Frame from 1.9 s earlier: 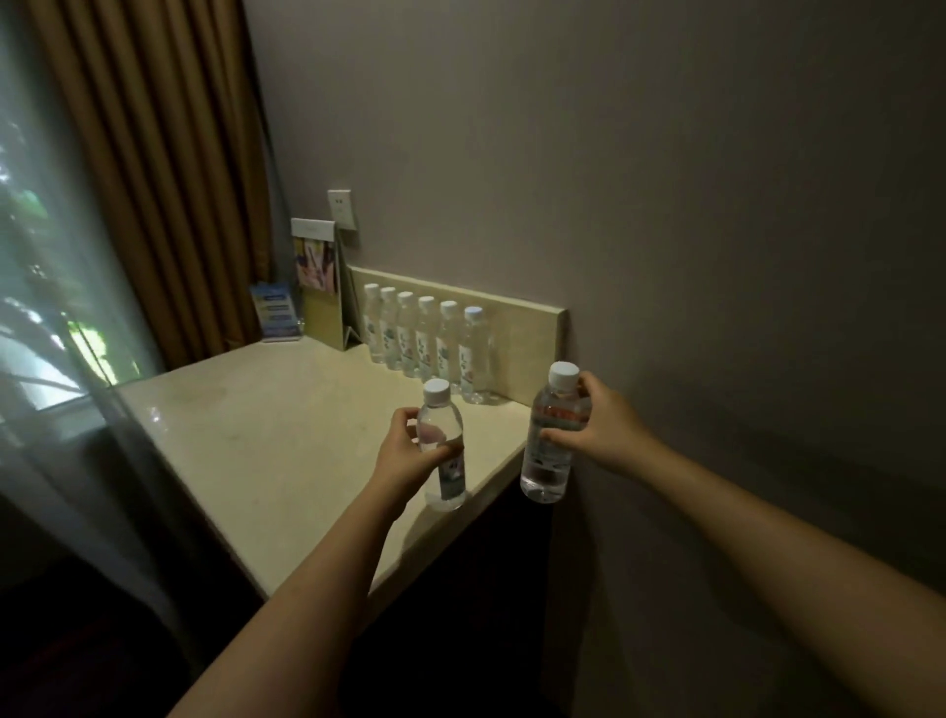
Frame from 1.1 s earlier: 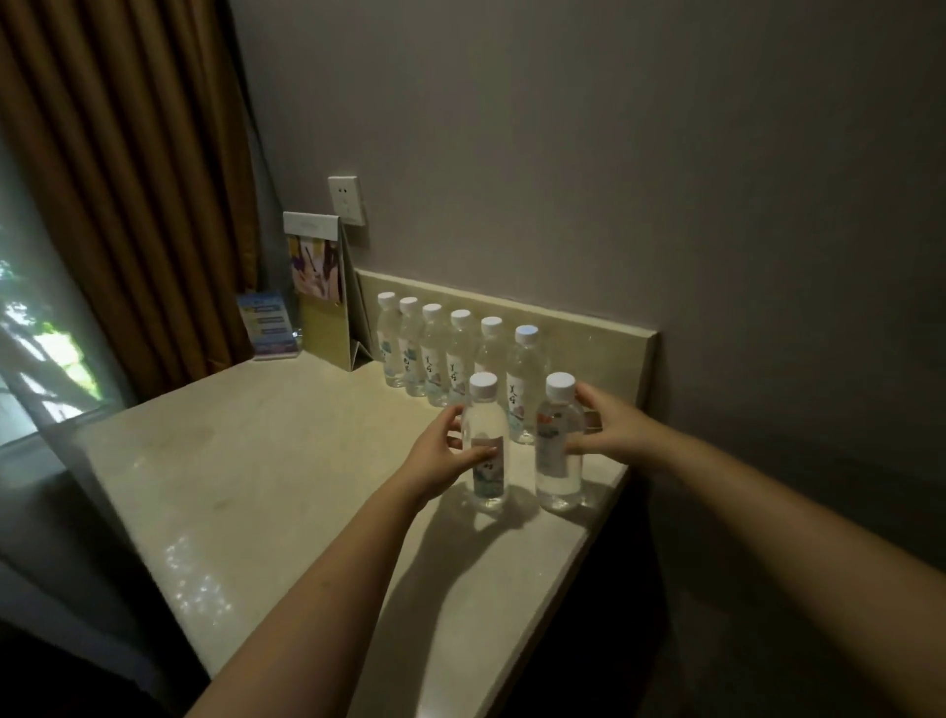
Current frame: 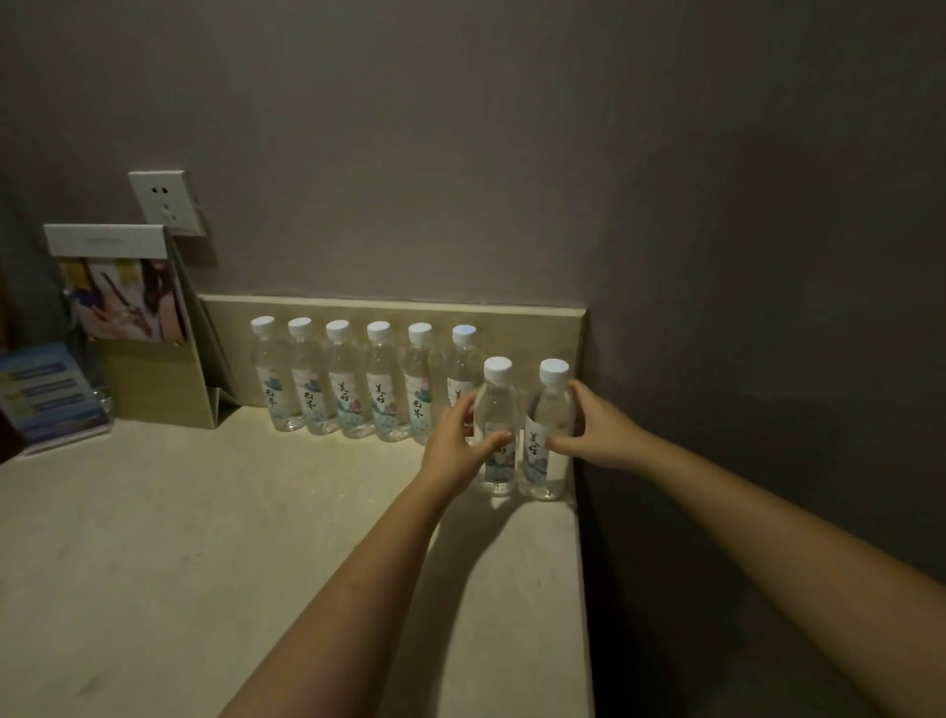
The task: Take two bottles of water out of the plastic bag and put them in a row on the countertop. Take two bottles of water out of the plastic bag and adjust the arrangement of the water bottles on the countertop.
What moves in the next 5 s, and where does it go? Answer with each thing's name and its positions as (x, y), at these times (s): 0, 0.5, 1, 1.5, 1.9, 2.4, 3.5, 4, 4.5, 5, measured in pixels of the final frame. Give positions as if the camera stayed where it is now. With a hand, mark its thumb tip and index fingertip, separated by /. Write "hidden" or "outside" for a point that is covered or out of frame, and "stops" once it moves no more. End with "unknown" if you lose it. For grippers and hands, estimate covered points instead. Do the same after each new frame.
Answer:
clear water bottle with white cap: (497, 428) (501, 423) (510, 403) (507, 391) (507, 391) (509, 393) (509, 393) (509, 393) (509, 393) hidden
clear water bottle with white cap: (550, 431) (553, 421) (554, 401) (551, 394) (550, 393) (550, 395) (550, 395) (550, 395) (550, 395) hidden
left hand: (510, 433)/(488, 394) (513, 480)/(489, 464) (514, 453)/(489, 441) (510, 434)/(495, 446) (507, 436)/(495, 444) (508, 477)/(490, 454) outside/(795, 669) outside outside outside
right hand: (539, 444)/(545, 387) (546, 436)/(565, 393) (548, 418)/(565, 379) (544, 412)/(568, 370) (542, 410)/(570, 368) (561, 448)/(583, 404) outside outside outside outside

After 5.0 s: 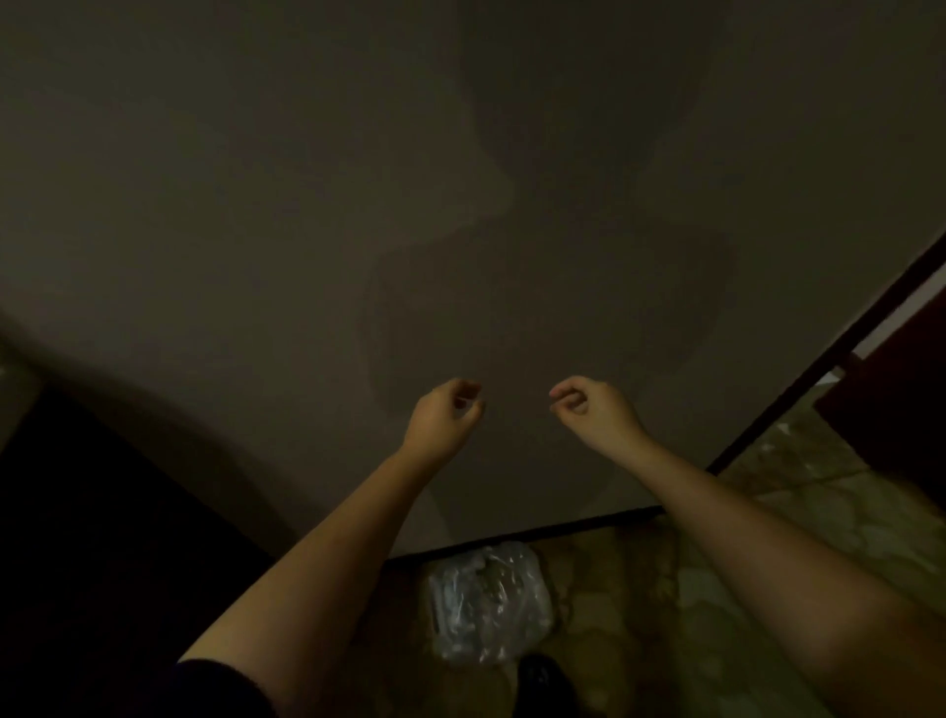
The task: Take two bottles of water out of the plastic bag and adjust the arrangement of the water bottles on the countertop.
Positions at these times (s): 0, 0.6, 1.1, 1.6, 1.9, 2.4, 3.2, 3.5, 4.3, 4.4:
clear water bottle with white cap: hidden hidden hidden hidden hidden hidden (486, 581) (458, 560) (428, 562) (429, 561)
left hand: (481, 399)/(477, 387) (449, 508)/(448, 495) (463, 599)/(459, 588) (453, 580)/(446, 568) (435, 583)/(429, 571) (442, 577)/(439, 566) (484, 582)/(478, 554) (458, 571)/(440, 552) (432, 574)/(422, 564) (433, 574)/(422, 564)
right hand: (559, 407)/(552, 400) (520, 501)/(514, 498) (501, 577)/(497, 579) (473, 598)/(474, 597) (463, 606)/(465, 601) (473, 602)/(474, 597) (482, 579)/(480, 558) (482, 538)/(484, 538) (465, 603)/(466, 603) (467, 602)/(471, 602)

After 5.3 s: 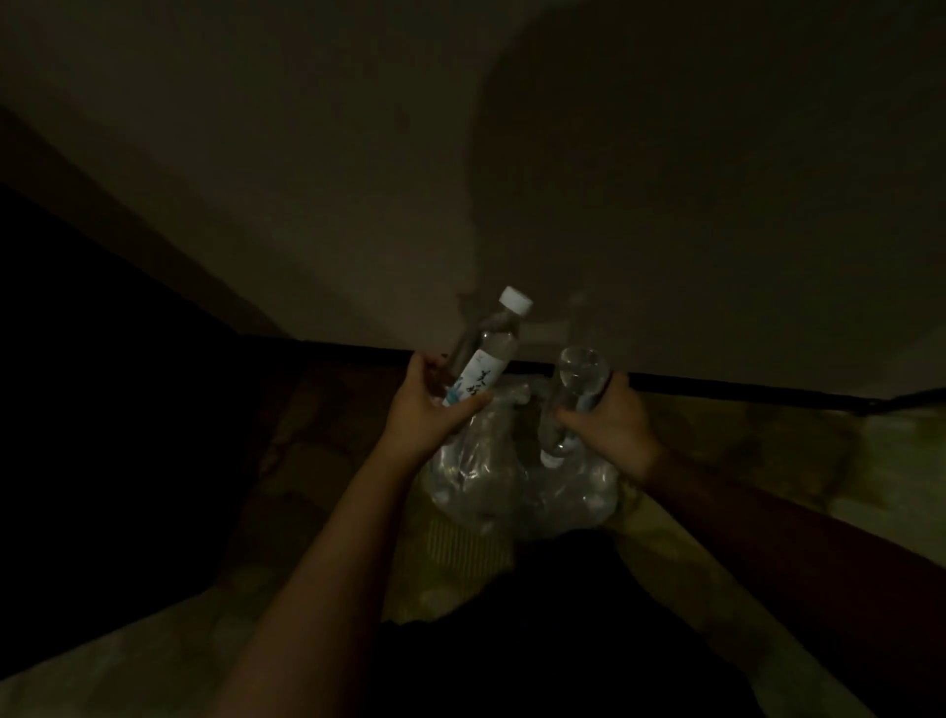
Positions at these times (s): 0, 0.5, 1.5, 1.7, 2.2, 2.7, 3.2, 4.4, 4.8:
right hand: (549, 412)/(593, 379) (883, 278)/outside unknown

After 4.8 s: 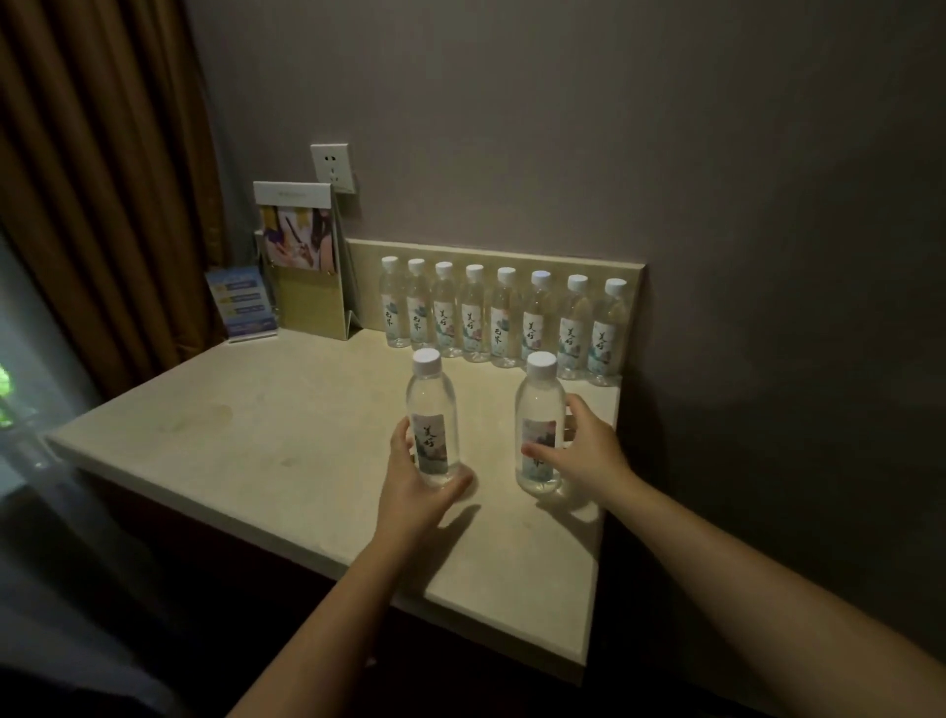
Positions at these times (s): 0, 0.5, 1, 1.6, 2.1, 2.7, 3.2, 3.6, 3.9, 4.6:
clear water bottle with white cap: (433, 419) (408, 390) (370, 340) (380, 317) (386, 316) (385, 316) (382, 315) (375, 305) (375, 305) (379, 314)
clear water bottle with white cap: (540, 423) (499, 384) (415, 344) (401, 315) stops
left hand: (471, 474)/(413, 416) (431, 431)/(400, 413) (384, 375)/(367, 355) (388, 348)/(379, 329) (390, 348)/(381, 328) (389, 348)/(379, 329) (392, 345)/(372, 321) (407, 326)/(360, 297) (469, 333)/(448, 294) (388, 338)/(370, 320)
right hand: (519, 448)/(544, 403) (483, 410)/(503, 369) (404, 364)/(430, 337) (396, 332)/(428, 317) (402, 329)/(435, 312) (413, 353)/(437, 333) (410, 343)/(431, 336) (524, 332)/(526, 337) (567, 337)/(569, 344) (390, 332)/(423, 315)

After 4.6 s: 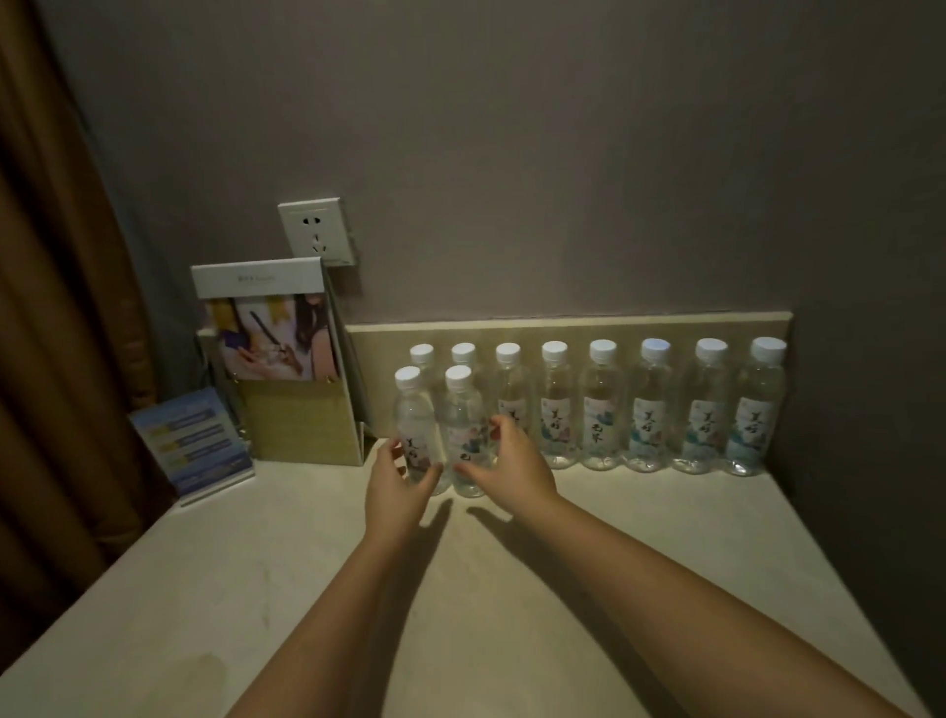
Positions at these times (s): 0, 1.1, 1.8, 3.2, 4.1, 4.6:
clear water bottle with white cap: (420, 432) (652, 446) (714, 436) stops
clear water bottle with white cap: (467, 432) (728, 453) (776, 438) stops
clear water bottle with white cap: (429, 375) (429, 375) (429, 375) (427, 403) (418, 421) (518, 453)
clear water bottle with white cap: (467, 364) (467, 364) (467, 364) (464, 403) (466, 421) (572, 451)
left hand: (441, 466)/(405, 440) (665, 487)/(643, 467) (731, 471)/(692, 452) (452, 439)/(416, 403) (434, 439)/(420, 418) (535, 478)/(519, 448)
right hand: (450, 462)/(485, 423) (714, 491)/(745, 459) (766, 481)/(779, 451) (453, 410)/(475, 365) (436, 398)/(471, 361) (546, 418)/(588, 382)

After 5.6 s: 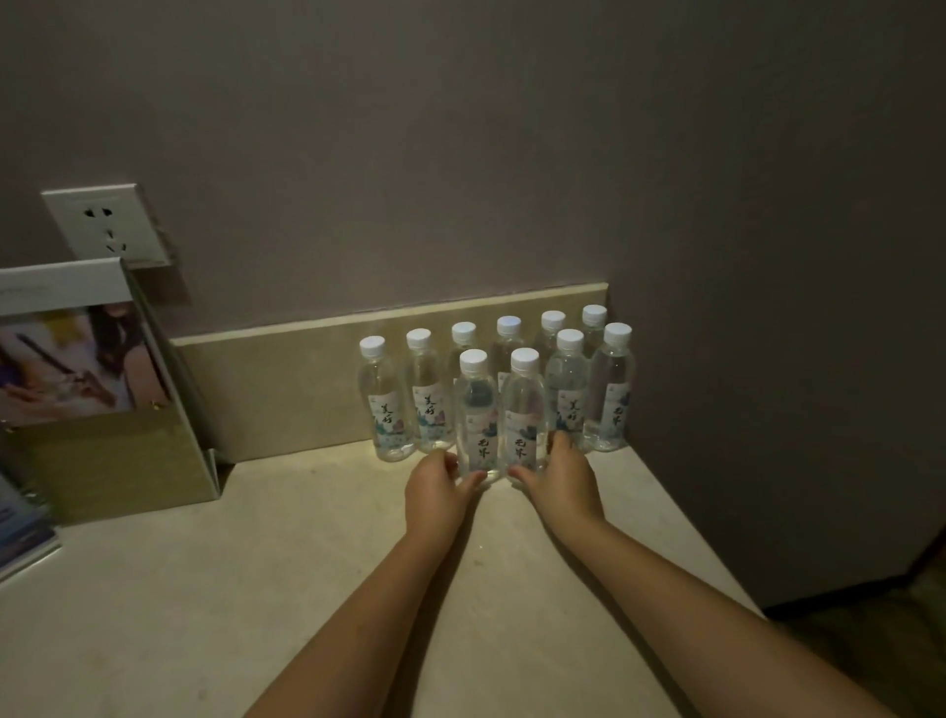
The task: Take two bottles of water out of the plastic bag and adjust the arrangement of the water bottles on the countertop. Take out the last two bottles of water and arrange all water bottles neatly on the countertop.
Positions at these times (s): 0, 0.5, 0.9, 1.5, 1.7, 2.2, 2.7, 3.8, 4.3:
left hand: (484, 470)/(463, 467) (485, 462)/(467, 458) (484, 461)/(465, 457) (481, 462)/(464, 457) (482, 463)/(465, 457) (560, 467)/(553, 475) outside/(926, 469) (881, 486)/(874, 486) (835, 575)/(830, 570)
right hand: (508, 468)/(538, 447) (518, 454)/(544, 443) (515, 449)/(546, 440) (519, 447)/(545, 448) (520, 446)/(543, 445) (617, 466)/(622, 462) outside outside (879, 578)/(871, 576)

